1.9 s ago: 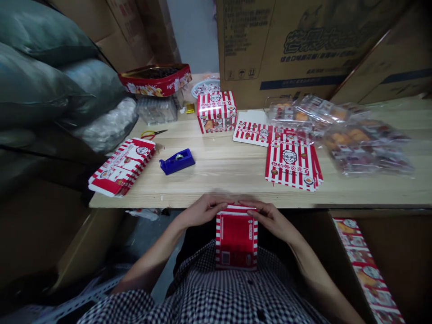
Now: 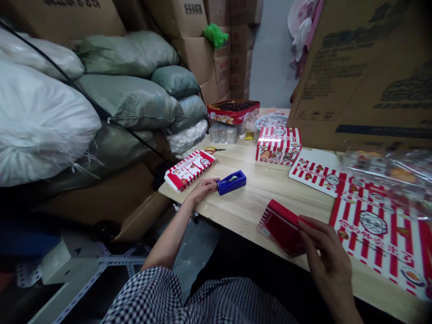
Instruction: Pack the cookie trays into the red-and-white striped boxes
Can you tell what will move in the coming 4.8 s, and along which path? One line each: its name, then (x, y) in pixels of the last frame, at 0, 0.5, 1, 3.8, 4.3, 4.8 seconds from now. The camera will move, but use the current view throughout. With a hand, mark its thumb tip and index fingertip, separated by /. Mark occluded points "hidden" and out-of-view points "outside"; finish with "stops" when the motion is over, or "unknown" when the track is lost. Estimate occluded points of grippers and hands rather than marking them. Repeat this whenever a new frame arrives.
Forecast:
red-and-white striped box: (190, 169) (190, 169) (190, 169) (193, 167) (195, 152) (296, 240)
left hand: (220, 185)/(218, 188) (242, 207)/(244, 205) (289, 221)/(269, 198) (196, 177)/(194, 172) (182, 168)/(185, 162) (291, 259)/(274, 217)
right hand: (306, 237)/(300, 227) (298, 232)/(293, 229) (301, 239)/(296, 220) unknown

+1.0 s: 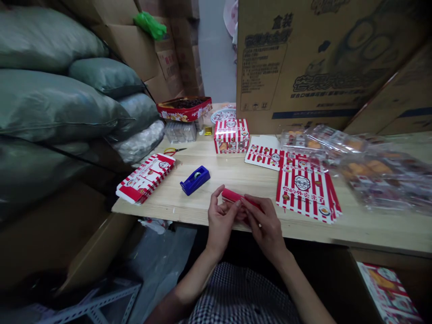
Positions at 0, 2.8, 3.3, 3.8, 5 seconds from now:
red-and-white striped box: (146, 177) (148, 175) (138, 159) (247, 215) (240, 246)
left hand: (239, 201)/(224, 186) (155, 185)/(151, 180) (126, 180)/(130, 172) (247, 232)/(232, 201) (224, 216)/(223, 205)

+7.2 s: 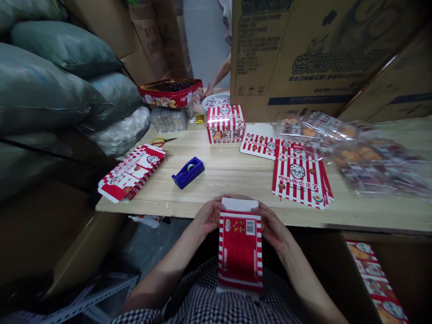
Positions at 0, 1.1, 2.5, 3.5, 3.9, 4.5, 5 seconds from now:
red-and-white striped box: (240, 248) (243, 248) (243, 250) (241, 250) (239, 247) (241, 246) (233, 242)
left hand: (226, 211)/(232, 197) (235, 211)/(238, 207) (237, 212)/(245, 212) (223, 239)/(240, 233) (233, 235)/(239, 226) (232, 239)/(238, 228) (227, 218)/(231, 210)
right hand: (253, 211)/(250, 201) (253, 210)/(250, 207) (257, 214)/(247, 211) (259, 237)/(255, 222) (252, 239)/(251, 222) (259, 244)/(254, 226) (246, 226)/(238, 218)

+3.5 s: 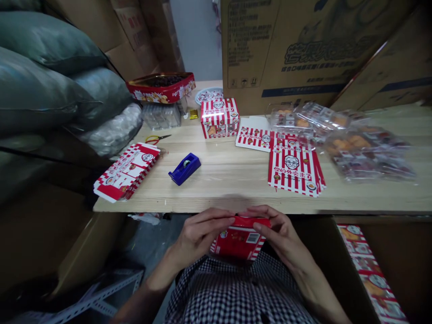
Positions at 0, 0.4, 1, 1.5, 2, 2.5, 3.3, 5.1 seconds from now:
red-and-white striped box: (238, 238) (236, 236) (239, 236) (231, 232) (232, 233) (236, 203) (226, 190) (231, 186)
left hand: (221, 230)/(236, 222) (230, 226)/(235, 217) (229, 229)/(234, 219) (224, 210)/(228, 203) (178, 170)/(174, 176) (170, 177)/(170, 182) (226, 183)/(207, 164) (230, 172)/(231, 164)
right hand: (255, 225)/(251, 212) (248, 228)/(247, 213) (255, 232)/(250, 216) (242, 216)/(235, 210) (238, 213)/(233, 209) (254, 194)/(252, 188) (237, 198)/(228, 191) (323, 158)/(330, 158)

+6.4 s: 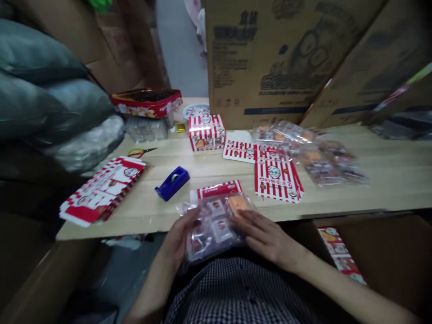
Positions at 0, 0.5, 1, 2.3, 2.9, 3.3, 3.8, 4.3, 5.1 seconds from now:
red-and-white striped box: (217, 191) (215, 201) (218, 215) (220, 213) (219, 214) (218, 215) (220, 213) (210, 212) (240, 227)
clear wrapped cookie tray: (215, 225) (147, 233) (168, 226) (163, 227) (162, 235) (166, 230) (179, 220) hidden hidden
left hand: (200, 205)/(208, 209) (138, 222)/(138, 223) (165, 213)/(166, 208) (153, 215)/(153, 211) (158, 223)/(160, 217) (163, 217)/(166, 211) (177, 209)/(175, 204) (190, 209)/(196, 204) (232, 246)/(243, 229)
right hand: (248, 243)/(239, 249) (225, 218)/(208, 187) (228, 231)/(206, 202) (223, 230)/(208, 204) (223, 230)/(208, 204) (223, 231)/(207, 205) (222, 229)/(210, 203) (214, 229)/(203, 198) (264, 228)/(259, 208)

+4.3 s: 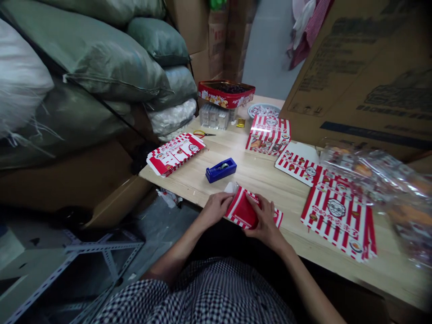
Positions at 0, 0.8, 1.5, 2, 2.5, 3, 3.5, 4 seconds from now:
red-and-white striped box: (251, 211) (283, 244) (261, 227) (274, 227) (277, 216) (275, 219) (278, 221) (259, 265)
clear wrapped cookie tray: hidden hidden hidden hidden (281, 201) (279, 209) (282, 211) hidden
left hand: (234, 198)/(239, 197) (269, 255)/(291, 248) (246, 253)/(259, 241) (255, 231)/(266, 225) (260, 186)/(272, 188) (266, 198)/(268, 200) (268, 202)/(274, 199) (251, 225)/(256, 218)
right hand: (245, 228)/(247, 195) (315, 262)/(313, 237) (273, 261)/(271, 249) (291, 250)/(290, 240) (303, 209)/(298, 208) (319, 223)/(291, 204) (299, 219)/(294, 211) (281, 232)/(278, 227)

